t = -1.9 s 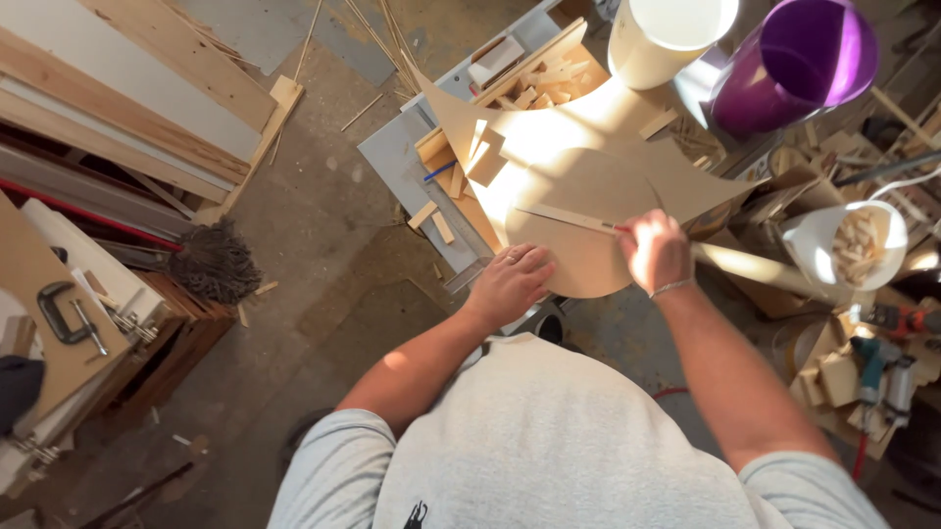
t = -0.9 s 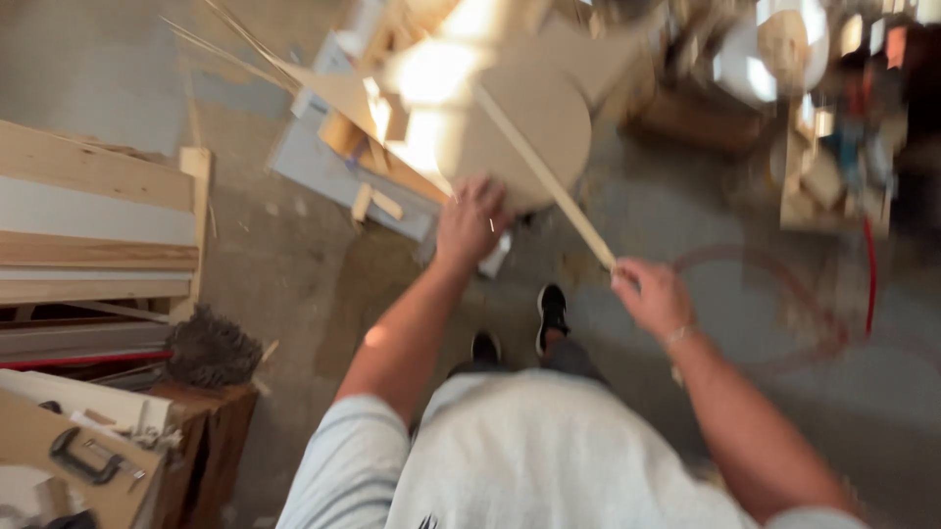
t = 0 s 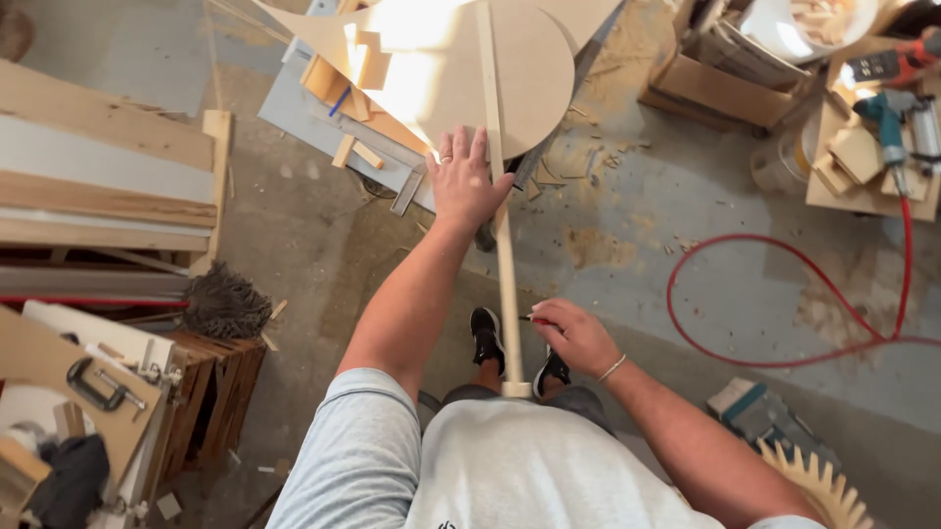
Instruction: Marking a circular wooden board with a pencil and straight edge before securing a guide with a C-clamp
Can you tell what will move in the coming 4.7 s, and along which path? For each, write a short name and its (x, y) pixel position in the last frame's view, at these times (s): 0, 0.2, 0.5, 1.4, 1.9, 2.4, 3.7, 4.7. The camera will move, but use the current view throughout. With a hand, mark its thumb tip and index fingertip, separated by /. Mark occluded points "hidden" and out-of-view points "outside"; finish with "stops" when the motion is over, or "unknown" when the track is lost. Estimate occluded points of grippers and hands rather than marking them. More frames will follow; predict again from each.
red pencil: (541, 319) (576, 307) (644, 271) outside outside outside (580, 3) (597, 42)
long wooden strip with end block: (498, 191) (482, 195) (445, 156) (425, 173) (437, 150) (439, 160) (405, 145) (384, 81)
left hand: (511, 183)/(481, 131) (493, 180)/(476, 137) (445, 178)/(429, 152) (459, 184)/(433, 155) (477, 163)/(447, 137) (521, 149)/(497, 118) (526, 148)/(498, 117) (481, 108)/(457, 94)
right hand: (540, 328)/(532, 319) (569, 312)/(564, 312) (641, 263)/(633, 278) (563, 7)/(564, 18) outside outside (573, 11)/(585, 19) (583, 53)/(582, 55)

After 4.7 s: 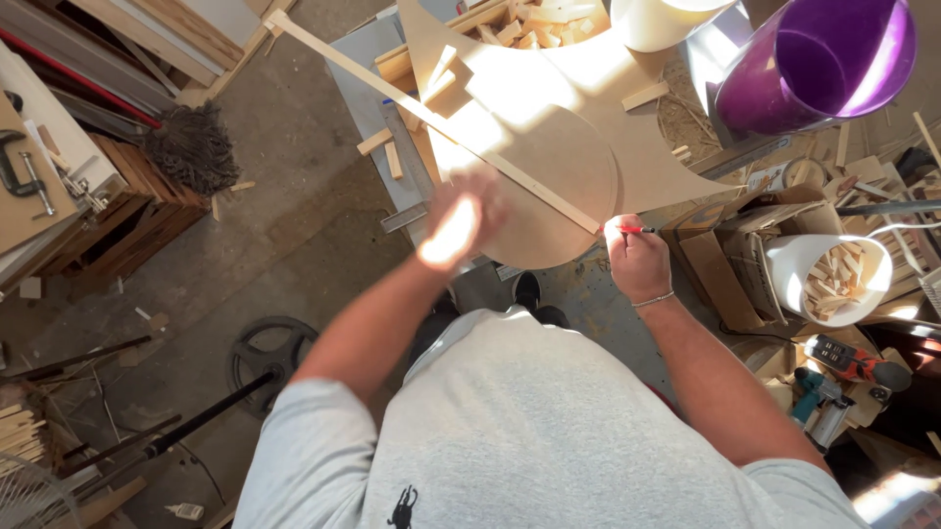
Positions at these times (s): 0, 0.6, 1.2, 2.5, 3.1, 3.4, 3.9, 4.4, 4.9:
red pencil: (629, 229) (624, 233) (622, 231) (612, 248) (607, 247) (609, 248) (600, 268) (604, 256) (605, 245)
long wooden strip with end block: (440, 125) (433, 123) (432, 124) (464, 112) (463, 118) (472, 126) (468, 134) (448, 140) (434, 147)
round wooden board: (531, 184) (531, 184) (527, 186) (529, 190) (528, 188) (528, 190) (522, 204) (517, 203) (510, 203)
left hand: (502, 212)/(492, 185) (410, 103)/(396, 109) (439, 176)/(432, 182) (493, 265)/(471, 206) (480, 249)/(488, 263) (485, 251)/(492, 264) (501, 276)/(515, 287) (438, 232)/(435, 249) (435, 209)/(431, 222)
right hand: (613, 229)/(612, 229) (613, 231)/(608, 230) (615, 231)/(611, 231) (603, 249)/(601, 250) (596, 247)/(593, 248) (600, 250)/(597, 252) (586, 267)/(587, 272) (592, 257)/(595, 264) (594, 247)/(595, 250)

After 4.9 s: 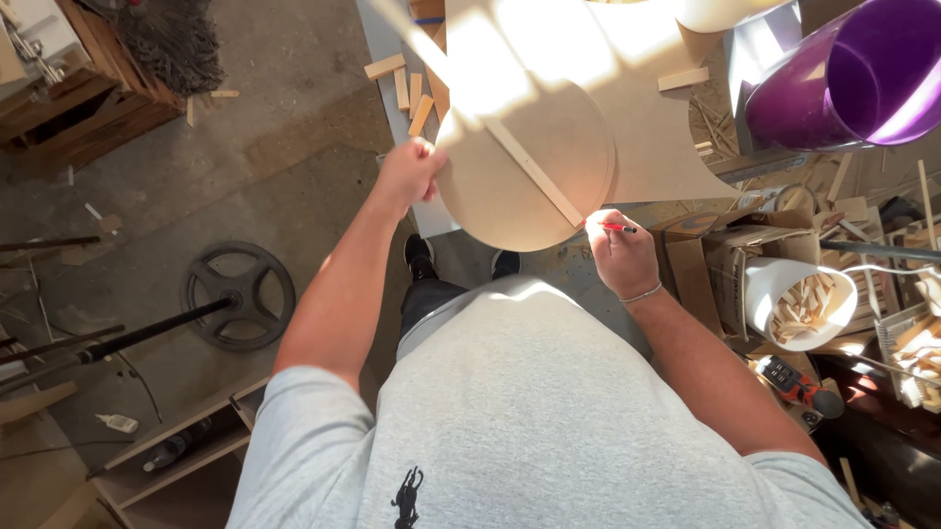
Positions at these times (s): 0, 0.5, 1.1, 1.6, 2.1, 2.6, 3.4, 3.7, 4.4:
red pencil: (612, 226) (635, 197) (652, 199) (646, 221) (642, 226) (631, 212) (628, 181) (636, 184) (638, 197)
long wooden strip with end block: (456, 82) (402, 179) (412, 168) (432, 104) (442, 94) (429, 82) (407, 213) (405, 165) (414, 119)
round wooden board: (525, 162) (521, 188) (534, 183) (543, 173) (545, 171) (536, 162) (519, 196) (525, 178) (530, 169)
left hand: (443, 152)/(436, 166) (468, 238)/(462, 245) (495, 246)/(489, 251) (521, 245)/(531, 260) (472, 224)/(468, 235) (450, 142)/(453, 150) (453, 229)/(452, 243) (457, 220)/(460, 233) (520, 250)/(532, 259)
right hand: (600, 226)/(600, 229) (629, 197)/(626, 201) (638, 194)/(639, 200) (630, 215)/(629, 218) (629, 221)/(625, 223) (622, 212)/(619, 213) (611, 178)/(611, 177) (620, 185)/(618, 185) (621, 194)/(625, 196)

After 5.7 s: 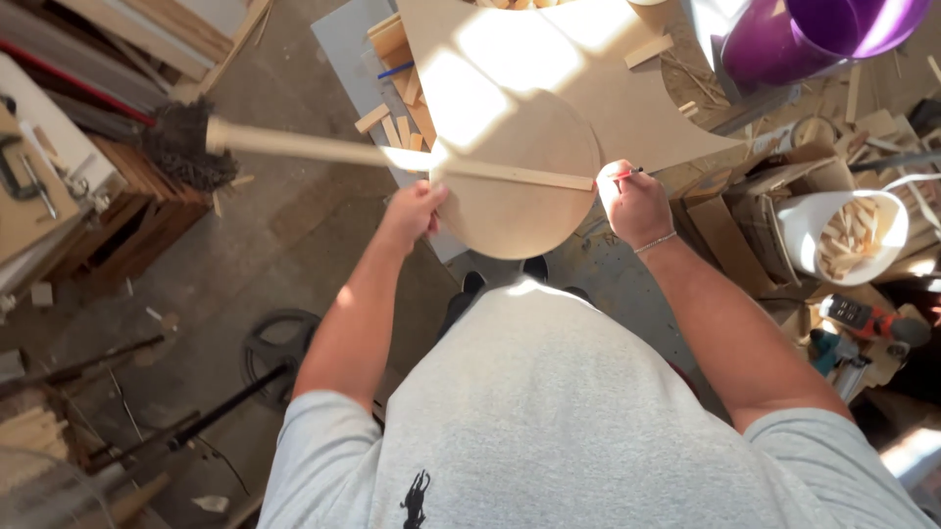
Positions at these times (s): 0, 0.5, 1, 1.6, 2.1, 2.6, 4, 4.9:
red pencil: (623, 175) (612, 157) (625, 181) (633, 189) (621, 148) (622, 150) (631, 202) (625, 216)
long wooden strip with end block: (407, 159) (405, 216) (404, 155) (415, 121) (407, 186) (405, 191) (444, 93) (451, 100)
round wooden board: (515, 175) (508, 189) (514, 175) (523, 163) (512, 171) (511, 174) (531, 160) (528, 166)
left hand: (444, 187)/(439, 206) (457, 237)/(457, 251) (488, 244)/(493, 254) (521, 237)/(542, 252) (507, 244)/(528, 260) (464, 230)/(468, 244) (528, 237)/(540, 259) (552, 238)/(567, 250)
right hand: (607, 176)/(607, 180) (592, 158)/(597, 164) (621, 187)/(620, 192) (624, 195)/(626, 199) (604, 151)/(607, 156) (597, 150)/(605, 158) (623, 208)/(621, 213) (616, 222)/(616, 227)

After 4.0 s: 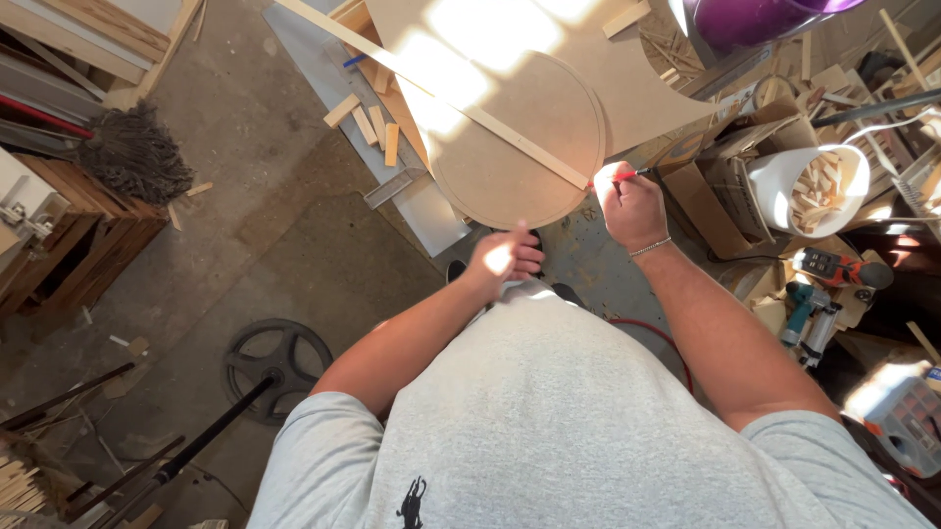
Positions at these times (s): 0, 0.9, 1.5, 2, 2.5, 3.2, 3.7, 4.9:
red pencil: (620, 176) (616, 191) (608, 180) (809, 176) hidden hidden (578, 90) (579, 152)
long wooden strip with end block: (419, 78) (427, 84) (421, 59) (440, 70) (410, 104) (491, 235) (499, 245) (410, 143)
left hand: (520, 221)/(533, 243) (545, 220)/(559, 231) (533, 214)/(518, 220) (521, 156)/(522, 134) (518, 140)/(509, 131) (512, 189)/(508, 190) (524, 233)/(490, 230) (522, 140)/(515, 136)
right hand: (614, 183)/(612, 188) (608, 198)/(608, 203) (590, 183)/(595, 190) (755, 167)/(713, 206) unknown

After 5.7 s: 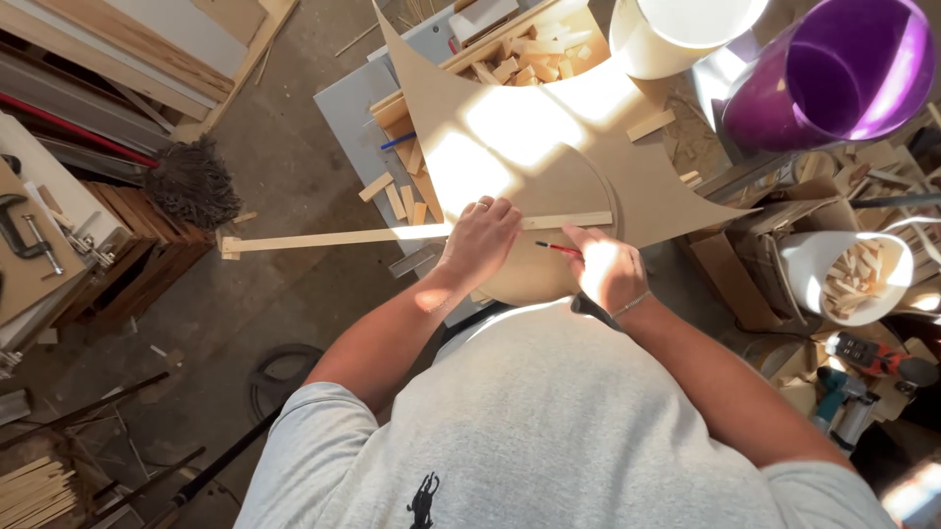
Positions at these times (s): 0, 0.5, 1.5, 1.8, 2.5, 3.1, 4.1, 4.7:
red pencil: (563, 250) (518, 223) (511, 217) (520, 217) (519, 211) (581, 147) (556, 221) (532, 232)
long wooden strip with end block: (422, 232) (424, 230) (424, 222) (417, 225) (409, 222) (418, 228) (424, 268) (444, 260)
left hand: (519, 233)/(513, 227) (521, 235)/(512, 212) (517, 227)/(516, 220) (517, 232)/(518, 225) (523, 231)/(519, 205) (526, 233)/(521, 219) (536, 242)/(530, 233) (535, 244)/(528, 236)
right hand: (563, 254)/(566, 230) (538, 226)/(541, 223) (528, 217)/(536, 217) (522, 219)/(542, 223) (513, 213)/(542, 231) (570, 167)/(576, 182) (552, 229)/(560, 242) (546, 239)/(550, 239)

